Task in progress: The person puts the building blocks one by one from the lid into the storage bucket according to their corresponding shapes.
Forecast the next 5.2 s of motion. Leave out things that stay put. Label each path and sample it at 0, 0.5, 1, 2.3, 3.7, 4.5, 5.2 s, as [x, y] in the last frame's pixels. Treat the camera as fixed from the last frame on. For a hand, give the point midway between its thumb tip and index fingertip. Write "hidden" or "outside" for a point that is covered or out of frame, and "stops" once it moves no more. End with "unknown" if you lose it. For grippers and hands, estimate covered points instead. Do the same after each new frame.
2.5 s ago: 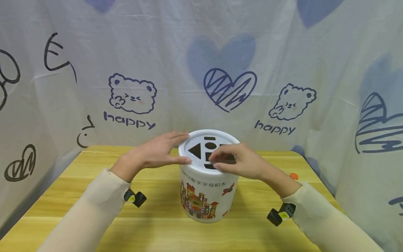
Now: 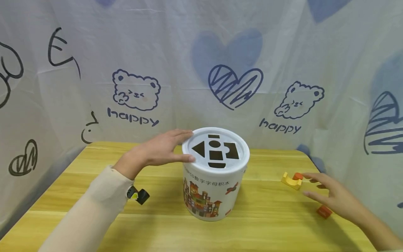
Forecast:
orange rectangular block: [324, 211] [324, 211] [325, 210] [305, 190] [255, 139] [225, 129] [215, 132]
right hand: [295, 180] [311, 196] [315, 206] [297, 184] [251, 137] [224, 129] [213, 131]

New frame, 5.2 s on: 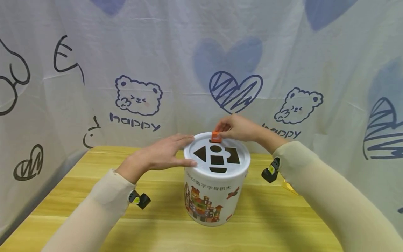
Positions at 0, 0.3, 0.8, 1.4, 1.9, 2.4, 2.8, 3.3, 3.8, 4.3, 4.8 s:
right hand: [214, 135] [213, 138] [214, 139] [228, 135] [246, 137] [265, 146] [278, 155] [286, 165] [289, 173] [291, 177] [290, 177]

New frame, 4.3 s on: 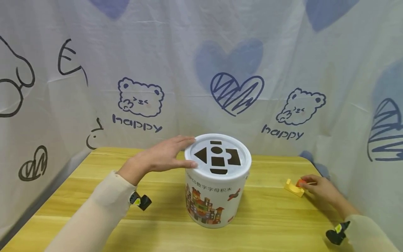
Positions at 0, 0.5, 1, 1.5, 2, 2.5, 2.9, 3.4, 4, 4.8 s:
orange cylinder block: [301, 183] [302, 184] [301, 178] [292, 165] [276, 153] [262, 143] [245, 142] [226, 141] [217, 146] [217, 148]
right hand: [293, 179] [293, 178] [292, 172] [283, 160] [270, 149] [255, 141] [240, 139] [223, 139] [214, 143] [213, 148]

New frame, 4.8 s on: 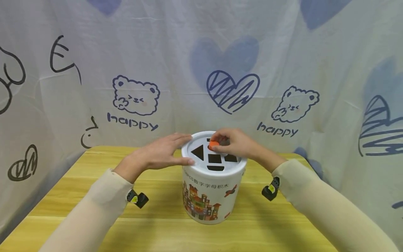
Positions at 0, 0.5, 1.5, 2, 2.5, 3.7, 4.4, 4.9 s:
orange cylinder block: [213, 146] [212, 158] hidden hidden hidden hidden hidden hidden
right hand: [209, 145] [210, 146] [224, 138] [243, 141] [259, 150] [279, 178] [280, 184] [279, 185]

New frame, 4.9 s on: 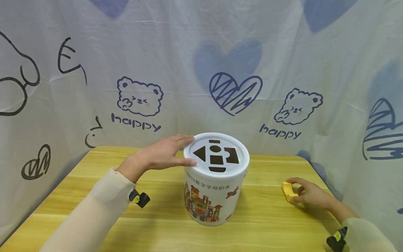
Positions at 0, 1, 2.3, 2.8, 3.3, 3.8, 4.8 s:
yellow arch block: [289, 192] [282, 169] [256, 146] [240, 148] [231, 150] [231, 151] hidden
right hand: [282, 187] [275, 166] [249, 144] [233, 145] [226, 149] [224, 152] [231, 150]

